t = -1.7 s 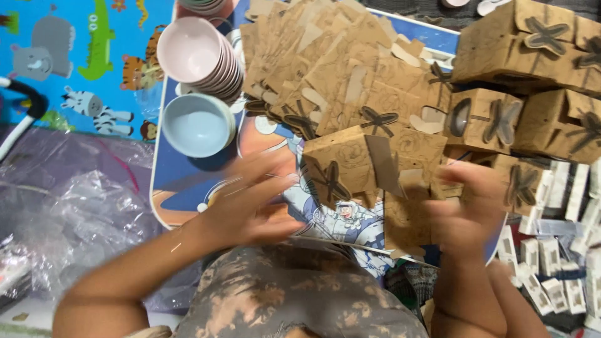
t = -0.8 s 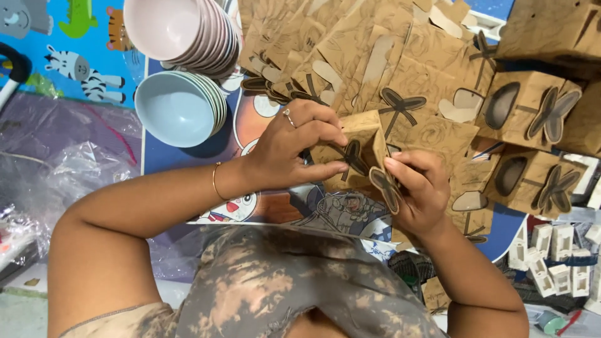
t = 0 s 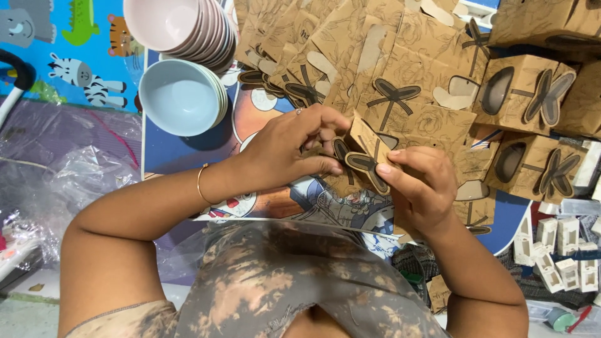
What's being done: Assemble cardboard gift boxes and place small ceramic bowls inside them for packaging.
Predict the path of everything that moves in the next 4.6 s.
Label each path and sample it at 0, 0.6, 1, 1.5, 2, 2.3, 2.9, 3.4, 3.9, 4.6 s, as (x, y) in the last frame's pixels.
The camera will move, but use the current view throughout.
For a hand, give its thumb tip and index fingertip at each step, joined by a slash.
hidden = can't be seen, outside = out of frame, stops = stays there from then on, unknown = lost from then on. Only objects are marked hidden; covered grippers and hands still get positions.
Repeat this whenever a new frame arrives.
brown cardboard gift box with bow: (357, 155) (358, 155) (350, 155) (352, 166) (352, 164) (354, 155) (352, 157) (351, 157) (352, 156) (353, 161)
left hand: (343, 173)/(349, 124) (346, 171)/(347, 164) (338, 171)/(350, 150) (343, 182)/(332, 168) (342, 157)/(339, 152) (341, 150)/(341, 143) (343, 163)/(343, 154) (343, 171)/(343, 159) (349, 183)/(321, 169) (339, 161)/(321, 163)
right hand: (385, 172)/(379, 169) (374, 175)/(368, 177) (387, 176)/(387, 170) (385, 181)/(392, 174) (379, 190)/(380, 183) (383, 190)/(383, 185) (361, 192)/(356, 186) (358, 180)/(360, 171) (372, 173)/(376, 168) (374, 174)/(376, 169)

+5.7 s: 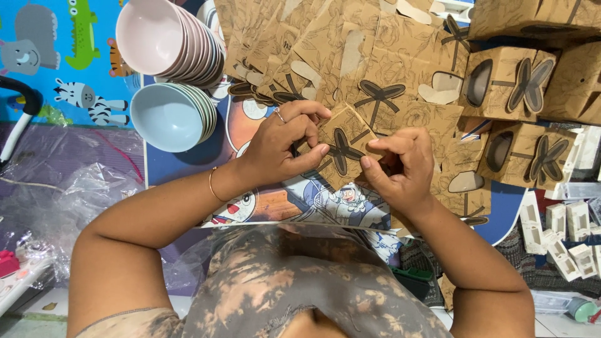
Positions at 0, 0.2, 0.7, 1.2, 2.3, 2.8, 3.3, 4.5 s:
brown cardboard gift box with bow: (340, 146) (339, 145) (345, 141) (353, 129) (350, 138) stops
left hand: (326, 145)/(311, 146) (327, 144)/(311, 145) (337, 190)/(338, 124) (339, 176)/(330, 105) (332, 177)/(328, 112) (335, 171)/(338, 104) stops
right hand: (365, 155)/(374, 141) (366, 155)/(374, 141) (375, 148)/(381, 133) (391, 146)/(389, 128) (405, 149)/(392, 115) (403, 146)/(392, 113) (404, 144)/(392, 113) (388, 163)/(393, 112)

